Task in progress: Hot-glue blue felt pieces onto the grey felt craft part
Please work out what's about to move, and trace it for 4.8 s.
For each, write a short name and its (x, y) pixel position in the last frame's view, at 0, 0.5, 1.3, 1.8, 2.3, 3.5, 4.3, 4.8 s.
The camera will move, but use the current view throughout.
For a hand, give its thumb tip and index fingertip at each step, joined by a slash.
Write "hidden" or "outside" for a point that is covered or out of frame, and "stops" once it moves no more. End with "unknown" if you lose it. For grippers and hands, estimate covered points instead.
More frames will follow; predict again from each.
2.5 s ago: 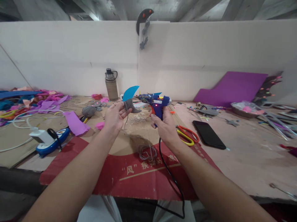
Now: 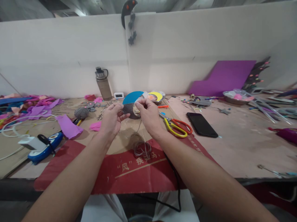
blue and grey felt crescent: (131, 101) (131, 101) (132, 100) (130, 101) (131, 101) (128, 103) (117, 97) (109, 96)
left hand: (124, 105)/(121, 106) (123, 105)/(122, 104) (125, 104)/(124, 103) (131, 105)/(129, 108) (136, 109)/(134, 106) (133, 103)/(133, 106) (115, 97)/(115, 101) (105, 94)/(106, 99)
right hand: (136, 102)/(137, 105) (134, 103)/(135, 106) (136, 103)/(139, 106) (132, 105)/(132, 107) (134, 104)/(134, 106) (134, 107)/(133, 107) (130, 111)/(129, 119) (148, 124)/(152, 117)

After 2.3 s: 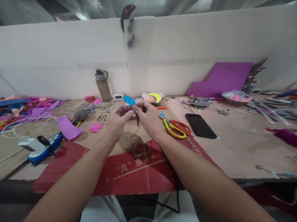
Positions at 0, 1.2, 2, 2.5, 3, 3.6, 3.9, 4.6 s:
blue hot glue gun: hidden hidden hidden (147, 119) (152, 98) (139, 107) stops
blue and grey felt crescent: (130, 102) (127, 105) (116, 99) (108, 97) (110, 100) (114, 101) stops
left hand: (134, 110)/(133, 108) (132, 105)/(132, 108) (114, 98)/(115, 103) (105, 96)/(106, 101) (106, 101)/(107, 103) (114, 100)/(114, 105) (115, 100)/(117, 105) (116, 100)/(117, 106)
right hand: (133, 106)/(133, 108) (133, 108)/(132, 109) (129, 112)/(128, 120) (147, 125)/(151, 119) (147, 113)/(149, 108) (133, 115)/(135, 112) stops

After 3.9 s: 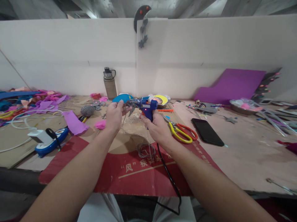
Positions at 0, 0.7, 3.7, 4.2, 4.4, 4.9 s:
blue hot glue gun: (148, 107) (149, 107) (155, 104) (155, 104) (154, 104) (151, 106)
right hand: (142, 115)/(142, 113) (143, 115)/(144, 112) (148, 111)/(149, 109) (148, 112)/(148, 107) unknown

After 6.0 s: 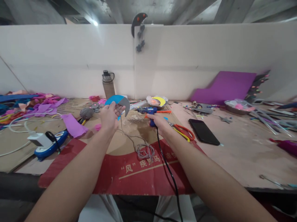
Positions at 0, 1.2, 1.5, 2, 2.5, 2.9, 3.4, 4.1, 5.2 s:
blue hot glue gun: (151, 112) (147, 107) (146, 108) (157, 104) (152, 120) (156, 120) stops
blue and grey felt crescent: (119, 100) (122, 102) (122, 102) (120, 102) (123, 100) (123, 100) (124, 99) (126, 101) (130, 104)
left hand: (115, 98)/(116, 103) (121, 103)/(123, 105) (123, 102)/(125, 107) (116, 103)/(117, 105) (122, 99)/(123, 105) (122, 101)/(123, 107) (122, 100)/(123, 106) (127, 101)/(129, 104) (130, 103)/(131, 106)
right hand: (146, 115)/(149, 116) (142, 113)/(143, 112) (141, 115)/(141, 109) (150, 109)/(151, 107) (151, 115)/(159, 118) (121, 115)/(127, 109) (128, 110)/(132, 108) (134, 107)/(134, 107) (140, 103)/(141, 105)

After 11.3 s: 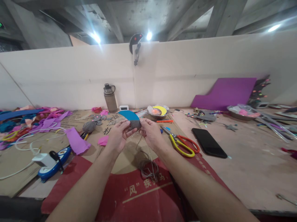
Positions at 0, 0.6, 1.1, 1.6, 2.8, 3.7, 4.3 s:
blue and grey felt crescent: (132, 118) (133, 118) (130, 119) (130, 119) (126, 120) stops
right hand: (139, 119)/(141, 123) (140, 118)/(141, 123) (137, 120)/(137, 124) (137, 120)/(137, 124) (133, 125)/(133, 124) stops

